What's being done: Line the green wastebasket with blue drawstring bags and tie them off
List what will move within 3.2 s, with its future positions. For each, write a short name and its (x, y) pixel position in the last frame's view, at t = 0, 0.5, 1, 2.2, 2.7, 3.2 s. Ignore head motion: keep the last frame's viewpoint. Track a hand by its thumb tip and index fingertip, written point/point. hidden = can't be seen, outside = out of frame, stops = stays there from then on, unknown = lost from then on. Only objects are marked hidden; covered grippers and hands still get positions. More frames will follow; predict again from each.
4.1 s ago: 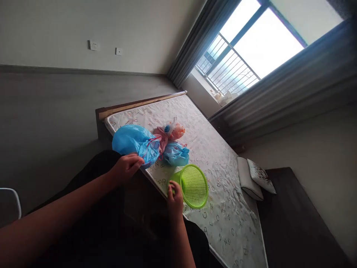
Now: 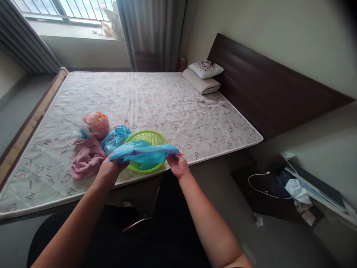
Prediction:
green mesh wastebasket: (146, 151) (146, 151) (146, 151) (144, 172) (148, 175) (147, 172)
blue drawstring bag: (144, 154) (145, 164) (143, 159) (144, 170) (148, 174) (148, 171)
left hand: (123, 155)/(122, 150) (125, 171)/(125, 170) (119, 159)/(117, 154) (125, 158)/(126, 159) (134, 160)/(136, 161) unknown
right hand: (173, 154)/(176, 151) (173, 156)/(172, 156) (171, 152)/(175, 144) (161, 145)/(162, 147) (161, 148)/(160, 146) (164, 150)/(164, 147)

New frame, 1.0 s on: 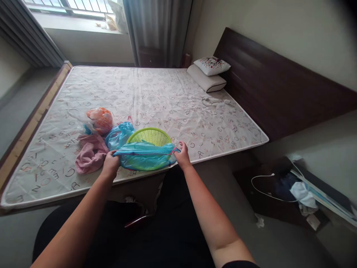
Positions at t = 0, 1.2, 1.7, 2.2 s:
green mesh wastebasket: (149, 147) (148, 170) (151, 172) (150, 169)
blue drawstring bag: (147, 156) (147, 167) (151, 171) (151, 169)
left hand: (122, 155)/(121, 151) (129, 155)/(129, 156) (138, 157)/(139, 158) unknown
right hand: (175, 150)/(179, 142) (165, 142)/(166, 145) (165, 145)/(163, 144) (168, 148)/(168, 145)

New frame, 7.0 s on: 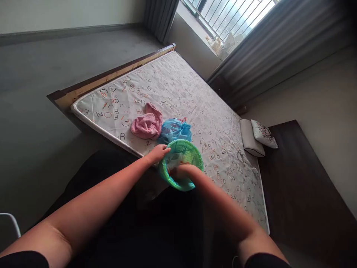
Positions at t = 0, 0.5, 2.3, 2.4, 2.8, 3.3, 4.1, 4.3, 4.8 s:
green mesh wastebasket: (182, 165) (191, 168) (204, 180) (204, 181) (211, 185) (195, 181) (202, 186) stops
blue drawstring bag: (182, 165) (182, 164) (186, 168) (187, 169) (183, 165) (175, 166) (180, 170) stops
left hand: (172, 150)/(169, 154) (171, 146)/(165, 147) (177, 161)/(175, 158) (176, 163)/(177, 160) (163, 153)/(162, 146) unknown

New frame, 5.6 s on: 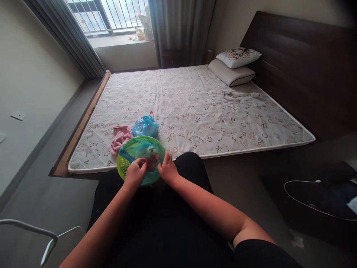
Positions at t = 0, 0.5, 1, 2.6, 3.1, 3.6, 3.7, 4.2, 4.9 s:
green mesh wastebasket: (139, 162) (137, 162) (137, 162) (170, 141) (185, 131) (171, 138) stops
blue drawstring bag: (143, 157) (145, 157) (148, 157) (128, 135) (120, 149) (106, 176) (109, 181) (115, 192) (127, 197)
clear bag of orange scraps: (152, 160) hidden hidden (155, 133) hidden hidden hidden hidden hidden
left hand: (147, 164)/(147, 162) (150, 162)/(149, 157) (160, 169)/(162, 161) (61, 154)/(55, 155) unknown
right hand: (158, 164)/(163, 152) (159, 156)/(159, 155) (164, 154)/(165, 154) (185, 140)/(185, 142) (197, 138)/(196, 139) (151, 154)/(158, 139) (117, 173)/(119, 147) (107, 156)/(113, 147) (107, 146)/(121, 145)

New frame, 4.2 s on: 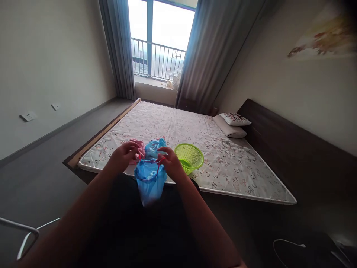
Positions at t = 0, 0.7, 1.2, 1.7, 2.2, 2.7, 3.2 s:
blue drawstring bag: (150, 181) (159, 185) (157, 186) (157, 189) (155, 189) stops
left hand: (140, 150)/(138, 148) (160, 161)/(161, 154) (165, 166)/(161, 167) (174, 178)/(169, 184) (156, 161)/(158, 165) (153, 165)/(153, 175) (153, 168)/(158, 171)
right hand: (157, 155)/(158, 151) (166, 148)/(167, 151) (167, 151)/(168, 144) (162, 154)/(163, 148) (167, 167)/(168, 167) (159, 177)/(156, 162) (160, 158)/(156, 161)

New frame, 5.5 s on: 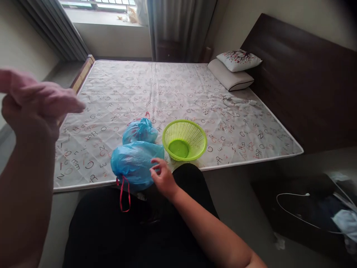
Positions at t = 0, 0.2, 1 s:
right hand: (152, 171)/(152, 160) (177, 150)/(189, 131) (177, 147)/(177, 145)

